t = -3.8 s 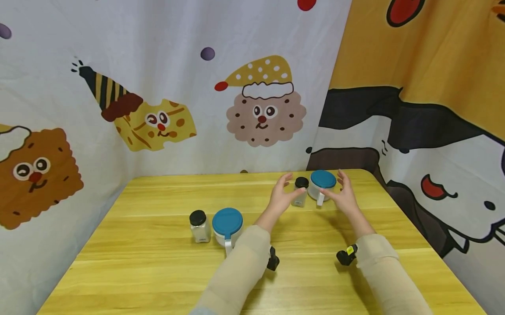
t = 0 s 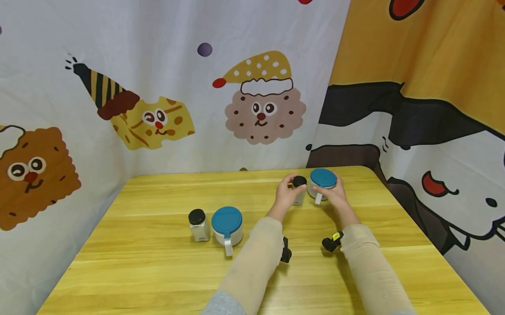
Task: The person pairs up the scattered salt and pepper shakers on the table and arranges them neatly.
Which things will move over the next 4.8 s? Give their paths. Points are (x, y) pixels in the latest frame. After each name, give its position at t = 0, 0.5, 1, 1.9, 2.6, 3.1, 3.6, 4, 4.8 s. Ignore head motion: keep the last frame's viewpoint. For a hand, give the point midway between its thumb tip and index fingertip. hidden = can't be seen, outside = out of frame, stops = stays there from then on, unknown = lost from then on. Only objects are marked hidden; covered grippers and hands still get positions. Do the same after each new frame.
white handled container with blue lid: (321, 185) (321, 185) (321, 187) (323, 189) (322, 189) (324, 189) (326, 190) (325, 191) (325, 195)
right hand: (327, 179) (327, 180) (326, 181) (327, 183) (327, 183) (328, 183) (330, 184) (329, 185) (329, 190)

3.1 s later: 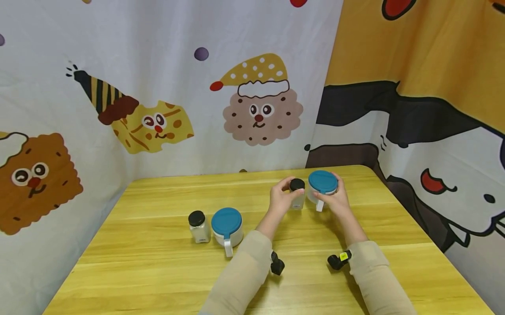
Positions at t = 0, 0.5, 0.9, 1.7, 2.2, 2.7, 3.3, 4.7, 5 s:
small shaker with black lid: (297, 194) (296, 194) (296, 195) (294, 199) (292, 202) (290, 206) (286, 209) (278, 217) (277, 218)
white handled container with blue lid: (322, 189) (323, 190) (323, 190) (323, 194) (322, 198) (320, 200) (318, 204) (310, 213) (309, 214)
left hand: (302, 184) (302, 183) (302, 185) (300, 188) (298, 192) (295, 196) (290, 200) (282, 206) (281, 208)
right hand: (326, 183) (328, 183) (327, 185) (327, 189) (327, 193) (325, 196) (321, 199) (314, 209) (313, 210)

